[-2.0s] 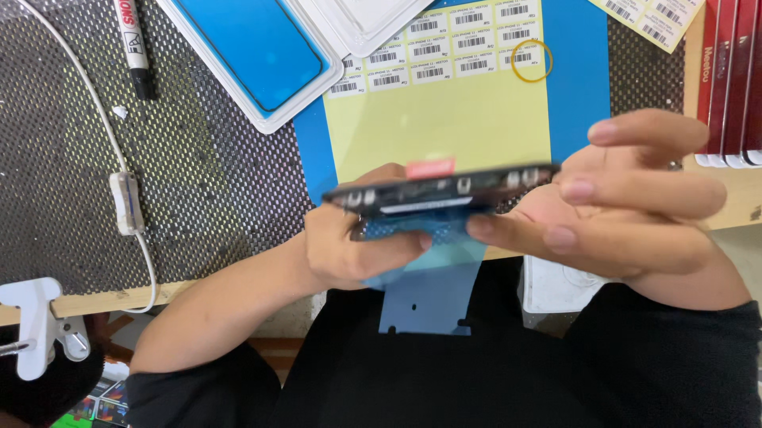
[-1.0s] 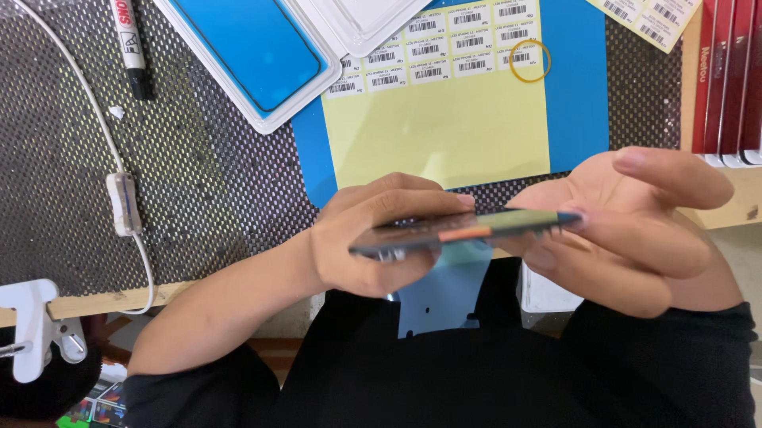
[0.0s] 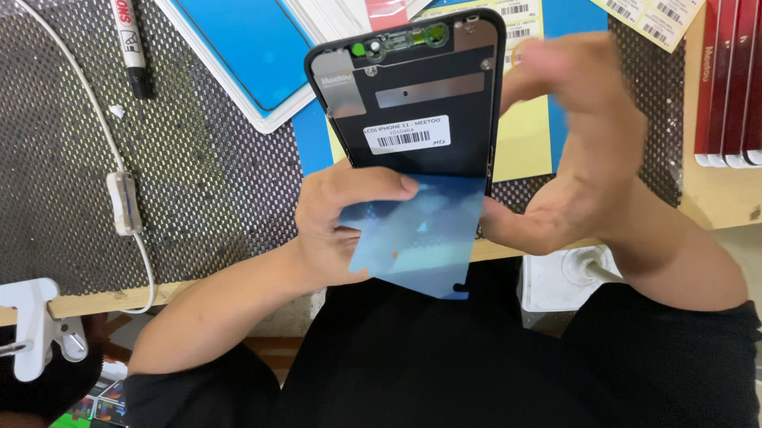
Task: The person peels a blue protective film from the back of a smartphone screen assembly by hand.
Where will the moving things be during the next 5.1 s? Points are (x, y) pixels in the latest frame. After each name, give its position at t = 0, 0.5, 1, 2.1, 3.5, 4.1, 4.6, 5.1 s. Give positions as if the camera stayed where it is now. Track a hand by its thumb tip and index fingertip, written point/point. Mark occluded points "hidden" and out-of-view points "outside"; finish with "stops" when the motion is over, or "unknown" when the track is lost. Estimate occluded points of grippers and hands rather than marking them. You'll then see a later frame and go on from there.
smartphone screen assembly: (414, 128) (427, 120) (426, 123) (402, 134) (415, 155) (419, 176) (416, 175) (407, 189)
blue protective film: (417, 233) (428, 123) (427, 126) (404, 137) (417, 157) (421, 178) (418, 178) (409, 191)
left hand: (416, 234)/(402, 191) (441, 188)/(328, 66) (440, 184)/(407, 110) (412, 147)/(394, 99) (388, 135)/(402, 150) (409, 143)/(418, 148) (390, 120)/(407, 178) (401, 129)/(400, 159)
right hand: (474, 204)/(517, 67) (476, 124)/(469, 145) (464, 137)/(455, 141) (439, 176)/(426, 153) (431, 180)/(421, 175) (445, 141)/(518, 173) (464, 109)/(444, 194) (443, 137)/(431, 184)

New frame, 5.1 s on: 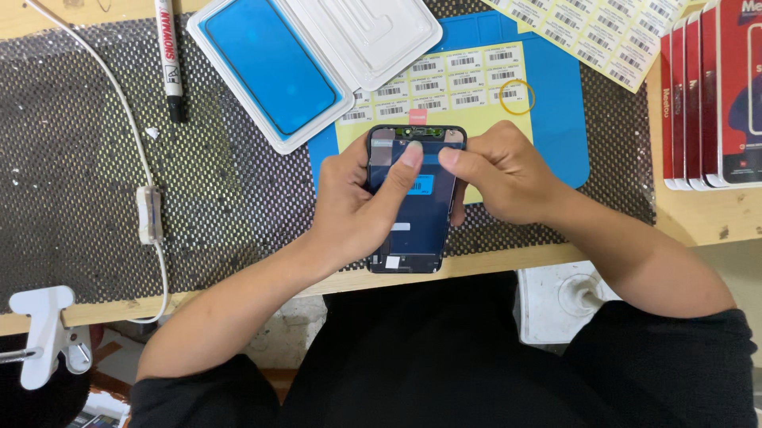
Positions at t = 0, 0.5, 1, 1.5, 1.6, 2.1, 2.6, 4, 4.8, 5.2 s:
smartphone screen assembly: (412, 197) (421, 181) (442, 163) (415, 153) (416, 152) (420, 154) (408, 142) (372, 5) outside outside
blue protective film: (414, 200) (422, 183) (443, 165) (417, 155) (419, 154) (422, 157) (409, 144) (374, 5) outside outside
left hand: (409, 144)/(408, 170) (376, 129)/(414, 156) (416, 168)/(429, 143) (375, 122)/(402, 131) (378, 131)/(396, 141) (391, 143)/(405, 140) (369, 110)/(378, 74) (386, 116)/(364, 62) (299, 61)/outside (296, 65)/outside
right hand: (443, 155)/(433, 197) (431, 160)/(419, 154) (462, 143)/(446, 137) (443, 174)/(417, 140) (442, 166)/(418, 133) (442, 163)/(427, 146) (440, 162)/(415, 126) (392, 73)/(379, 30) outside (281, 1)/outside

